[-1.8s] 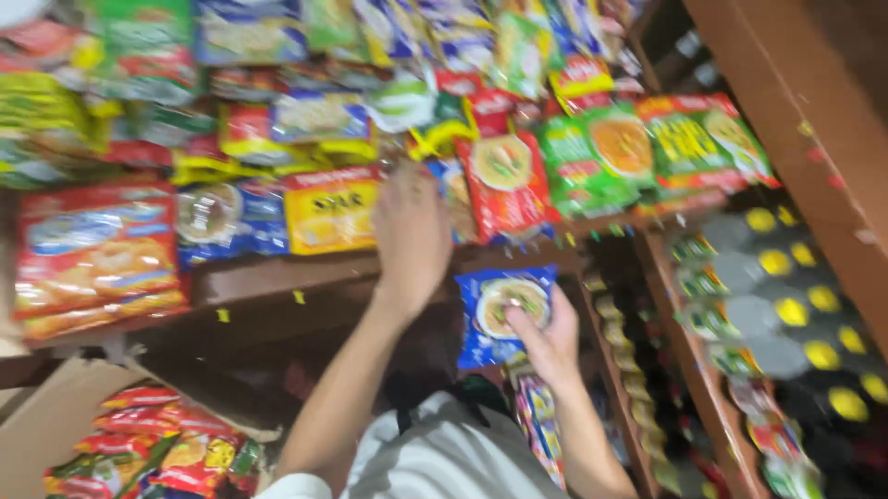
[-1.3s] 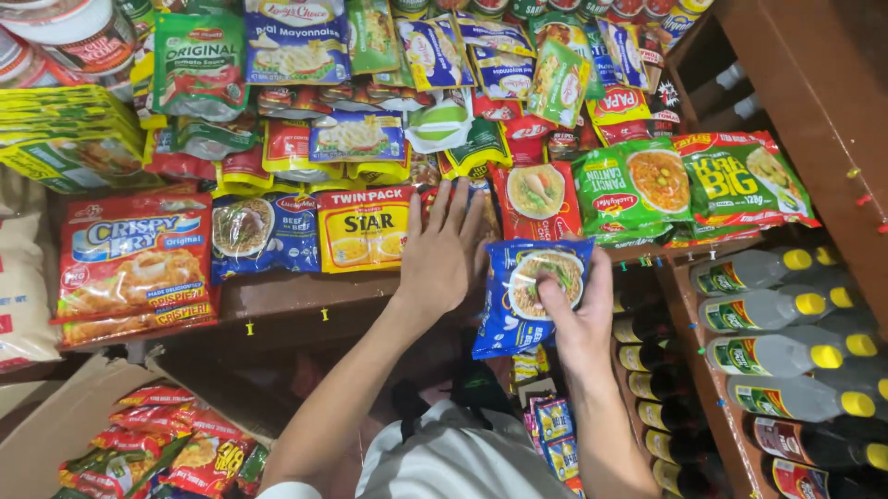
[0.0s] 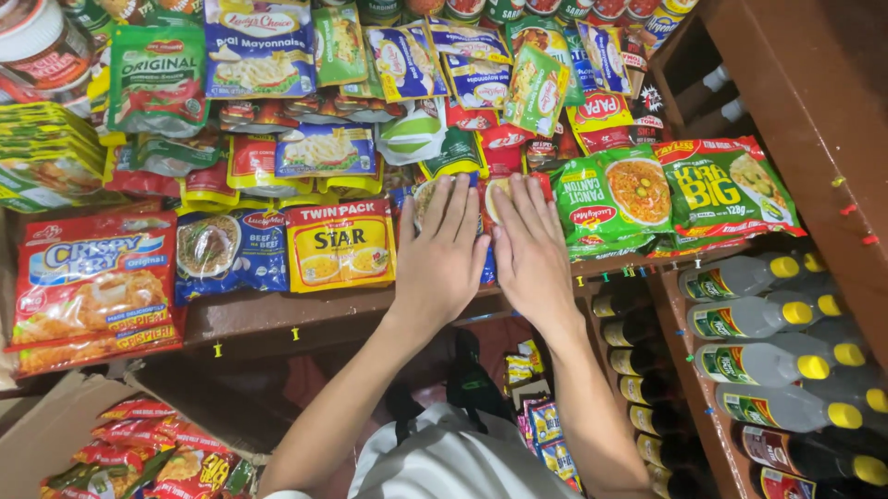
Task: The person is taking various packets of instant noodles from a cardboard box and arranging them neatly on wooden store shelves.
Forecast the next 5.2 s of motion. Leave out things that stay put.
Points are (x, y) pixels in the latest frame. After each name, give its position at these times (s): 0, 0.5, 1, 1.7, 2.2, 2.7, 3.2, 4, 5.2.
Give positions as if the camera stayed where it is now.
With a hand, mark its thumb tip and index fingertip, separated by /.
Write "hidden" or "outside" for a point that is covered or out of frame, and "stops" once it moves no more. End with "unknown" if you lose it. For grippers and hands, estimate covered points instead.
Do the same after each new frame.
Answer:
green and red Payless Xtra Big noodle packet: hidden hidden hidden hidden hidden (232, 449) (232, 449) (232, 449) (228, 484)
left hand: (483, 238)/(471, 191) (483, 241)/(472, 189) (486, 243)/(472, 189) (376, 430)/(379, 416) outside outside outside outside outside
right hand: (500, 229)/(498, 189) (495, 227)/(493, 187) (508, 249)/(513, 217) (390, 437)/(387, 427) outside outside (239, 493)/(224, 468) (183, 465)/(193, 459) (253, 441)/(259, 438)

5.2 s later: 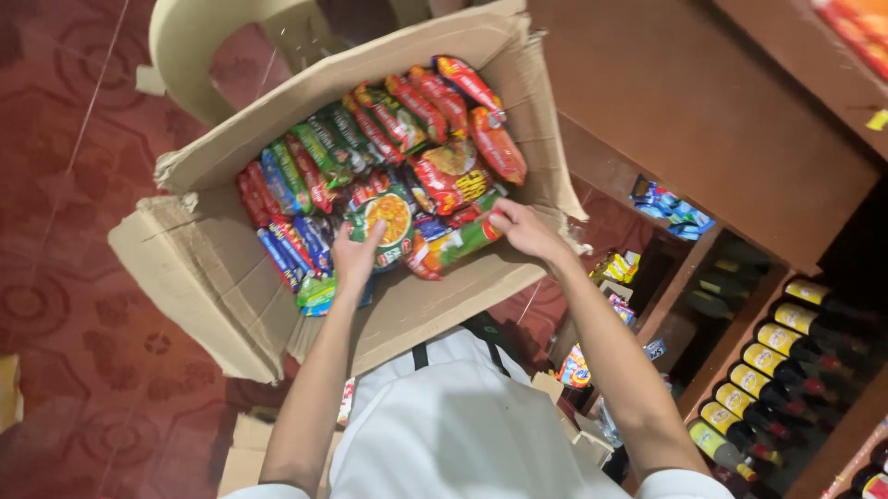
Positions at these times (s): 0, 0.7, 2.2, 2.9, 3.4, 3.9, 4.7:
dark green Lucky Me pancit canton packet: (382, 229) (455, 267) outside outside outside outside outside
green and red Payless Xtra Big noodle packet: (461, 238) (529, 247) outside outside outside outside outside
left hand: (383, 224)/(368, 219) (428, 239)/(455, 232) outside outside outside outside outside
right hand: (491, 218)/(491, 218) (593, 212)/(574, 210) outside outside outside outside outside

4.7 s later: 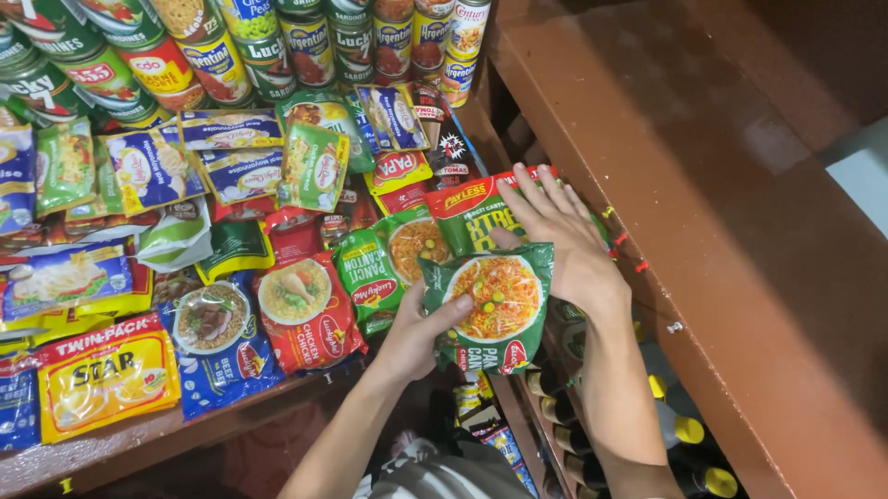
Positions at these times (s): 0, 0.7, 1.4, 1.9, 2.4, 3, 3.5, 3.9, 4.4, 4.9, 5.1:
dark green Lucky Me pancit canton packet: (491, 308) (328, 319) (358, 235) (388, 244) (371, 245) stops
left hand: (464, 302)/(468, 270) (283, 311)/(283, 274) (339, 235)/(303, 194) (377, 218)/(365, 198) (447, 245)/(412, 192) (452, 249)/(423, 192) (374, 297)/(363, 246) (294, 393)/(309, 371) outside/(267, 497) outside outside
right hand: (491, 241)/(506, 179) (390, 310)/(399, 248) (433, 229)/(445, 202) (483, 221)/(491, 182) (479, 225)/(486, 182) (478, 234)/(486, 189) (451, 258)/(461, 229) (323, 426)/(317, 409) outside outside outside

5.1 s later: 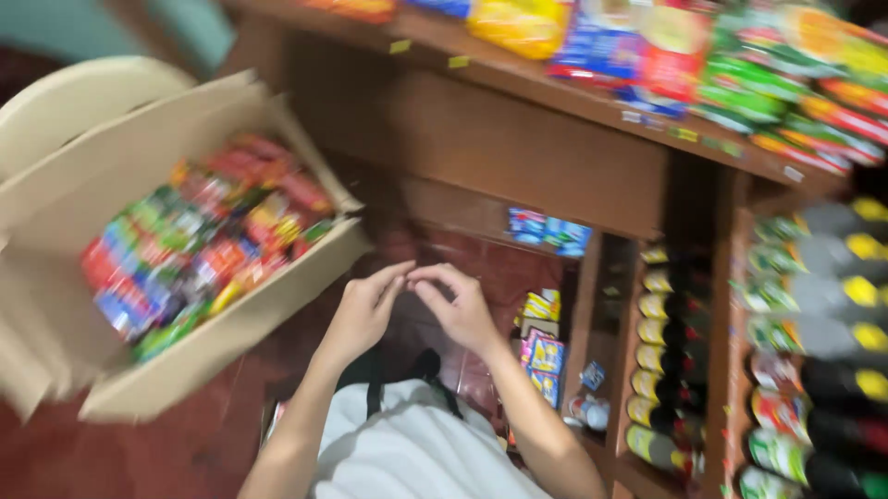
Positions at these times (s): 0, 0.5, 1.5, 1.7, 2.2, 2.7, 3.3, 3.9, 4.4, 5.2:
blue Lucky Me beef noodle packet: hidden (142, 296) (142, 296) (151, 289) (178, 243) (168, 267) (160, 294) (178, 320) (167, 316) (148, 316)
red and blue Ho-Mi noodle packet: hidden (135, 301) (135, 301) (135, 301) (135, 301) (135, 301) (135, 301) (135, 301) (135, 301) (147, 272)
left hand: (399, 280)/(407, 263) (240, 311)/(250, 288) (235, 326)/(227, 326) (240, 325)/(229, 325) (282, 299)/(275, 291) (244, 283)/(245, 276) (226, 303)/(225, 308) (247, 319)/(244, 327) (251, 320)/(230, 328) (233, 320)/(235, 316)
right hand: (419, 287)/(412, 279) (285, 297)/(281, 290) (272, 311)/(279, 304) (273, 309)/(282, 303) (263, 256)/(275, 254) (253, 266)/(249, 267) (277, 287)/(283, 283) (196, 312)/(198, 307) (221, 289)/(224, 284) (208, 279)/(210, 275)

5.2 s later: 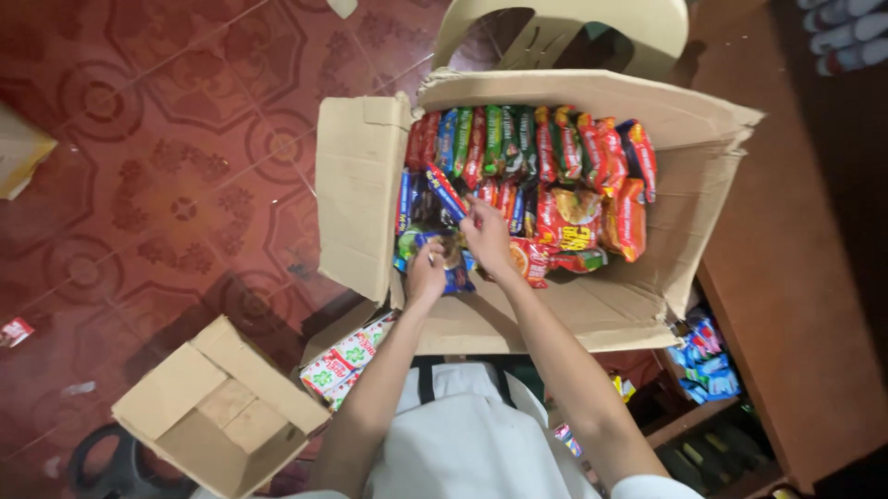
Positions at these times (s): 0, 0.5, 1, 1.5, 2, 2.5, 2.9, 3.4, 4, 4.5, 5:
blue Lucky Me beef noodle packet: (444, 263) (509, 280) (597, 302) (733, 436) hidden hidden hidden outside outside outside outside
red and blue Ho-Mi noodle packet: (448, 194) (466, 251) (568, 350) (699, 493) outside outside outside outside outside outside outside
left hand: (439, 256)/(441, 250) (453, 242)/(456, 240) (555, 329)/(549, 293) (681, 433)/(681, 410) outside outside outside outside outside outside outside
right hand: (467, 220)/(469, 216) (473, 276)/(482, 263) (608, 342)/(585, 336) (739, 485)/(712, 467) outside outside outside outside outside outside outside

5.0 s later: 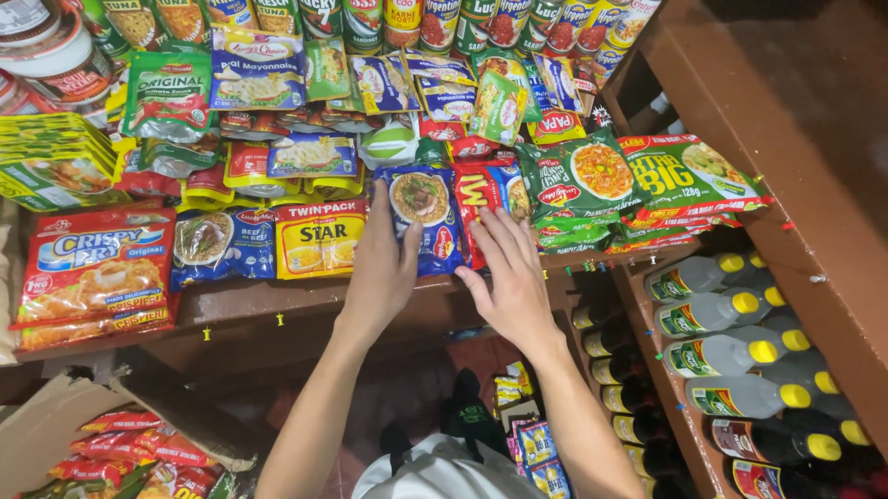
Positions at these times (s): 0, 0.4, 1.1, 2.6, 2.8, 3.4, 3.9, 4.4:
left hand: (417, 225)/(376, 181) (443, 252)/(395, 185) (428, 273)/(437, 210) (359, 419)/(360, 409) (328, 447)/(329, 436) outside outside outside
right hand: (458, 270)/(474, 223) (458, 280)/(474, 217) (498, 269)/(471, 216) (406, 449)/(404, 418) (382, 472)/(379, 440) outside outside outside

